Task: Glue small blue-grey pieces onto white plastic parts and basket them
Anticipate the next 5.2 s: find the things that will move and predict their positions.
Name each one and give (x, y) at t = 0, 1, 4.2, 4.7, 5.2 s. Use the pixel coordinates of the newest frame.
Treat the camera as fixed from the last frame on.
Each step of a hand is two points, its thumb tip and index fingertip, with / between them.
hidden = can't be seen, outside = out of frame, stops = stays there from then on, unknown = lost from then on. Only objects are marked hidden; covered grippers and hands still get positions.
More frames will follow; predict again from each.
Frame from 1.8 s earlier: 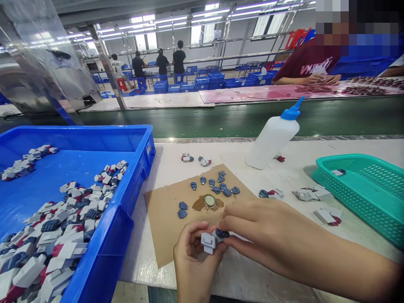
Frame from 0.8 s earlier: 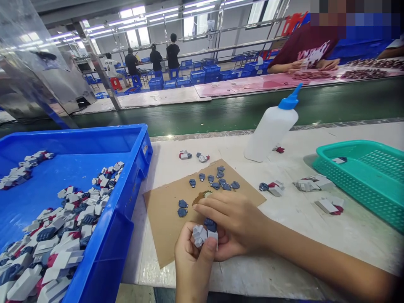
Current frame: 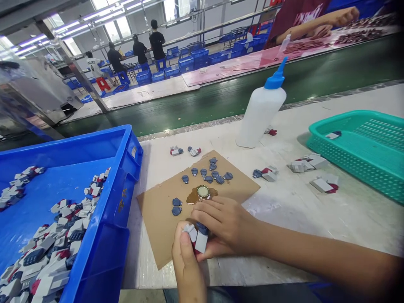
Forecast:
white plastic part: (198, 238) (220, 254) hidden hidden hidden
small blue-grey piece: (202, 228) (216, 239) hidden hidden hidden
white plastic part with red trim: (270, 174) (270, 174) (280, 175) (260, 187) (186, 219)
small blue-grey piece: hidden hidden hidden (356, 176) (212, 190)
left hand: (185, 229)/(199, 234) (201, 248)/(200, 234) (308, 179)/(300, 161) (309, 192)/(270, 175) (194, 225)/(183, 211)
right hand: (194, 260)/(195, 222) outside/(232, 238) outside (369, 180)/(333, 180) (218, 193)/(216, 193)

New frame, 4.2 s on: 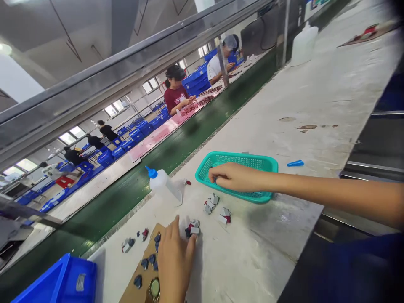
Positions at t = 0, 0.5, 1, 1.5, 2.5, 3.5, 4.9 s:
white plastic part with red trim: (193, 227) (161, 269) outside outside outside outside outside
small blue-grey piece: hidden (193, 231) (143, 291) (142, 296) outside outside outside
left hand: (193, 233)/(187, 218) (172, 266)/(168, 249) outside outside outside outside outside
right hand: (222, 180)/(215, 188) (193, 234)/(190, 237) (147, 291)/(147, 292) (146, 291)/(146, 292) outside outside outside

